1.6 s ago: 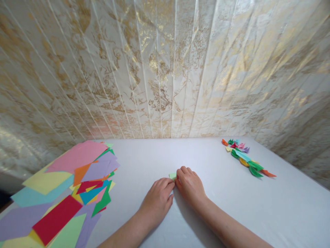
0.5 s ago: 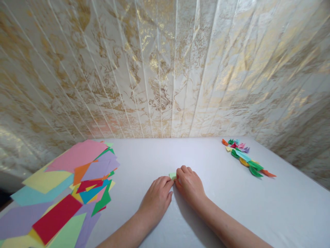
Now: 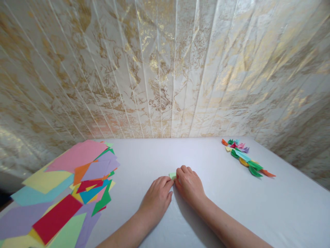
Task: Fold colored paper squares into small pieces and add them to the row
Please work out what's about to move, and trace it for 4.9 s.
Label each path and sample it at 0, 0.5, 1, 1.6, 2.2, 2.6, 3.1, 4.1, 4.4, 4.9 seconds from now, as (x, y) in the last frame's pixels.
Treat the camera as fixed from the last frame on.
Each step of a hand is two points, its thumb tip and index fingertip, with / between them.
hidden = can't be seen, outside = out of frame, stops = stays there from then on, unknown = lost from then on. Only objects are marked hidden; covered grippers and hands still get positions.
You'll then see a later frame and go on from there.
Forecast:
left hand: (169, 193)/(176, 183) (169, 193)/(176, 184) (169, 193)/(176, 184) (169, 193)/(176, 184) (169, 193)/(176, 184) (169, 193)/(176, 185) (168, 193)/(176, 185) (171, 191)/(176, 188) (164, 183)/(172, 178) (165, 185)/(172, 175)
right hand: (179, 178)/(178, 178) (179, 178)/(178, 178) (179, 178)/(178, 178) (179, 178)/(178, 178) (180, 177)/(178, 177) (181, 177)/(178, 177) (182, 176)/(178, 177) (176, 182)/(170, 185) (179, 180)/(169, 182) (178, 176)/(171, 178)

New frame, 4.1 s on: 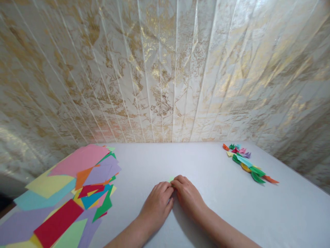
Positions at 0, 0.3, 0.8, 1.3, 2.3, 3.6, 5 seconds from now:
left hand: (172, 197)/(178, 194) (166, 189)/(174, 184) (166, 190)/(173, 180) (166, 190)/(173, 181) (160, 186)/(167, 185) (164, 185)/(170, 185) (164, 183)/(166, 186)
right hand: (178, 188)/(172, 190) (180, 185)/(170, 188) (179, 182)/(172, 184) (181, 189)/(175, 192) (179, 186)/(173, 187) stops

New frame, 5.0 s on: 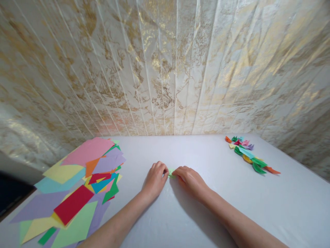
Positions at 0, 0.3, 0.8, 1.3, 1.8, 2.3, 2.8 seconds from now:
right hand: (180, 177)/(172, 177) (179, 176)/(170, 177) (181, 175)/(172, 177) (182, 173)/(172, 167) (180, 173)/(171, 174) (177, 179)/(171, 179) (177, 182)/(172, 179)

